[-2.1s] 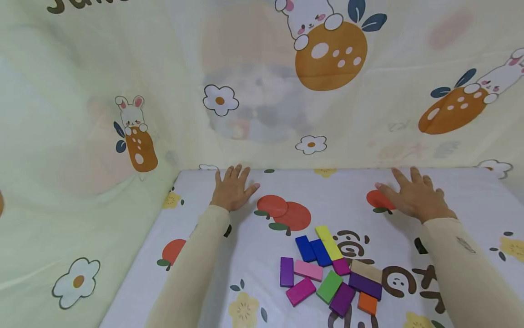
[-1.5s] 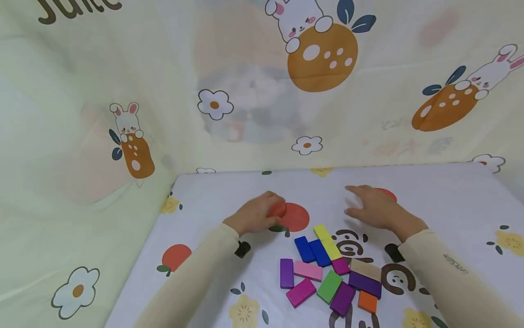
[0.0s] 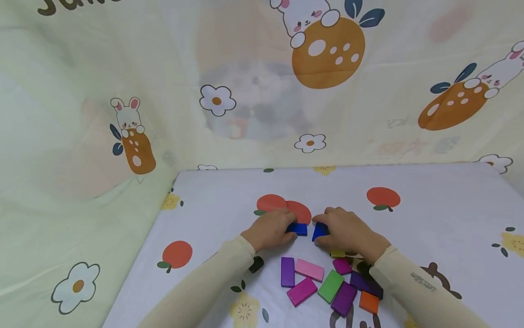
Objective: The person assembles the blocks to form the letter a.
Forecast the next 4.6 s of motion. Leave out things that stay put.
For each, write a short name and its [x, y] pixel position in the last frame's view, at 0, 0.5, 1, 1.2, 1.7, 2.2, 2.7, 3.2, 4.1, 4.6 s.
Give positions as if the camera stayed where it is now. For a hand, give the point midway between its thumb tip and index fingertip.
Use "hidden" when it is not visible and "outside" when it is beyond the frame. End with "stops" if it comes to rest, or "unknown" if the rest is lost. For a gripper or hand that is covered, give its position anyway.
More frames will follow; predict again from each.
blue block: [297, 229] [299, 221] [300, 213] [302, 210] [304, 204] [305, 201] stops
blue block: [320, 232] [324, 223] [322, 213] [325, 209] [325, 205] [323, 198] stops
left hand: [302, 229] [305, 220] [306, 211] [308, 208] [309, 203] [311, 200] stops
right hand: [321, 230] [329, 221] [332, 213] [336, 211] [336, 205] [335, 198] [336, 195] stops

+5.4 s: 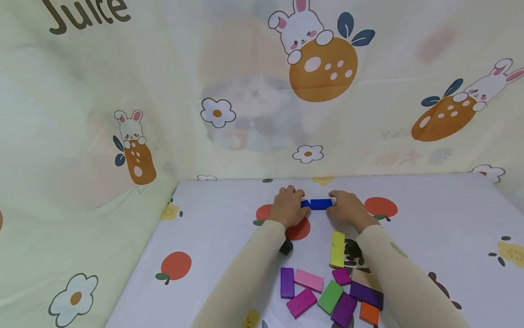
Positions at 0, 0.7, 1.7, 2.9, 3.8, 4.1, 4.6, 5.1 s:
long yellow block: [337, 249] [336, 248] [339, 214] stops
left hand: [314, 202] [320, 204] [317, 203] [317, 203] [318, 203] [318, 203] [315, 204] [317, 266]
right hand: [336, 201] [340, 236] [344, 208] [343, 210] [345, 215] [345, 215] [347, 222] [345, 256]

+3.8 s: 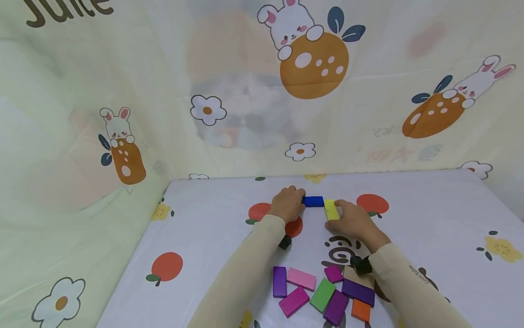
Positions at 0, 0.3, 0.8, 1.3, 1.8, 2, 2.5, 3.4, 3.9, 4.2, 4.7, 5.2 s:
light pink block: [301, 279] [301, 279] [301, 279] [301, 279] [304, 268] [307, 253] [315, 239] [322, 234] [322, 233] stops
small magenta square block: [334, 273] [334, 273] [334, 273] [334, 273] [333, 272] [333, 257] [338, 239] [339, 233] stops
left hand: [311, 201] [311, 201] [307, 202] [309, 264] [309, 265] [312, 251] [319, 238] [326, 234] [325, 233] [325, 233] [324, 232] [303, 257]
right hand: [337, 212] [338, 212] [339, 219] [337, 254] [338, 270] [338, 259] [346, 239] [348, 229] stops

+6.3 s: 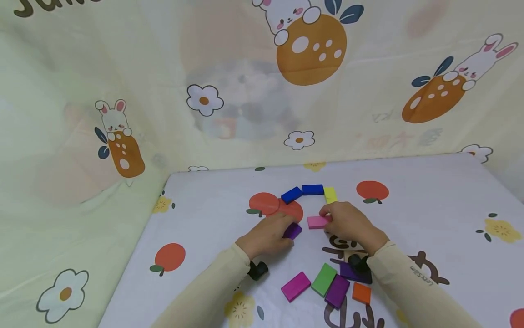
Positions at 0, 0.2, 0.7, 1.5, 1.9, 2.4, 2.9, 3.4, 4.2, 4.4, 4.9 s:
left hand: [303, 230] [305, 227] [306, 225] [305, 226] [305, 225] [304, 225] [305, 222] [297, 195] stops
right hand: [330, 222] [330, 221] [329, 220] [330, 221] [330, 221] [330, 220] [329, 221] [331, 196] [328, 189] stops

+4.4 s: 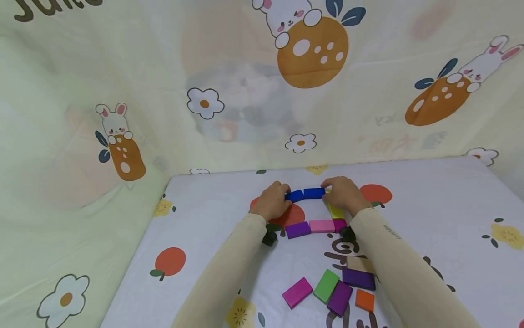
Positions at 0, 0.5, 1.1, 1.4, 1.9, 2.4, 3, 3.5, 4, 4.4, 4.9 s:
left hand: [299, 196] [299, 196] [299, 195] [299, 195] [304, 198] [320, 227] stops
right hand: [330, 191] [329, 192] [329, 192] [329, 192] [331, 190] [343, 214] [346, 226] [346, 225] [346, 224] [344, 224] [347, 218]

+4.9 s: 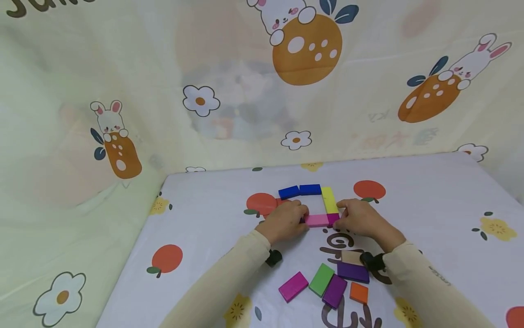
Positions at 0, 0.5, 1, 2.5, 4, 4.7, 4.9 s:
magenta rectangular block: [293, 286] [297, 280] [287, 260] [276, 237] [278, 244] [275, 232] [275, 232]
green block: [321, 280] [321, 278] [321, 278] [297, 263] [293, 263] [297, 264] [297, 264]
plum purple block: [334, 292] [334, 292] [334, 292] [334, 292] [334, 288] [321, 265] [321, 261]
left hand: [316, 220] [308, 275] [296, 258] [289, 234] [293, 225] [307, 263] [307, 263]
right hand: [342, 213] [324, 262] [321, 274] [304, 261] [334, 285] [328, 266] [328, 258]

